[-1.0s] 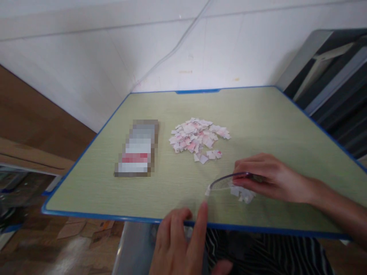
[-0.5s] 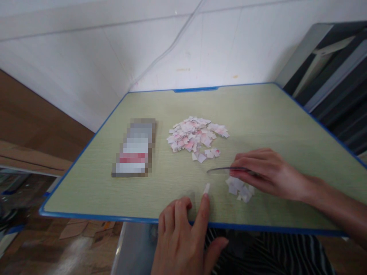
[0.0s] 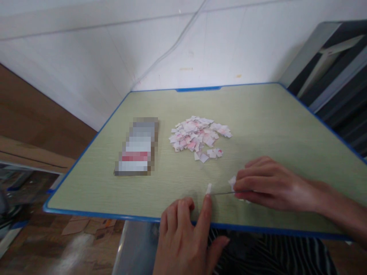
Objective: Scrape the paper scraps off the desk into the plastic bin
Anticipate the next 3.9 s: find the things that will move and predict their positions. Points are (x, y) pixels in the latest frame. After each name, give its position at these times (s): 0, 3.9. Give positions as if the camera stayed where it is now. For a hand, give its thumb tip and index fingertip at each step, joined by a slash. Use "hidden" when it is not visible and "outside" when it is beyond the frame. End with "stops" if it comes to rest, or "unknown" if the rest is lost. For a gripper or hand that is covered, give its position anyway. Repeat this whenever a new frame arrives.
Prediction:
clear plastic protractor: (229, 193) (270, 215)
right hand: (237, 190)/(240, 191) (277, 226)/(302, 218)

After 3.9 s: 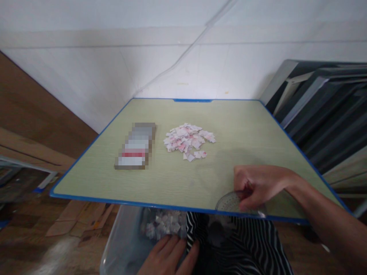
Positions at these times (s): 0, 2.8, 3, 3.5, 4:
clear plastic protractor: (237, 204) (221, 157) (223, 156) (220, 166) (225, 169)
paper scrap with red mark: (203, 154) (203, 154) (203, 154) (203, 154) (219, 184)
square white paper scrap: (197, 154) (197, 154) (205, 165) (219, 173) (218, 175)
right hand: (241, 211)/(259, 206) (221, 156)/(229, 163) (222, 156)/(229, 162) (219, 164)/(228, 170) (220, 167)/(231, 173)

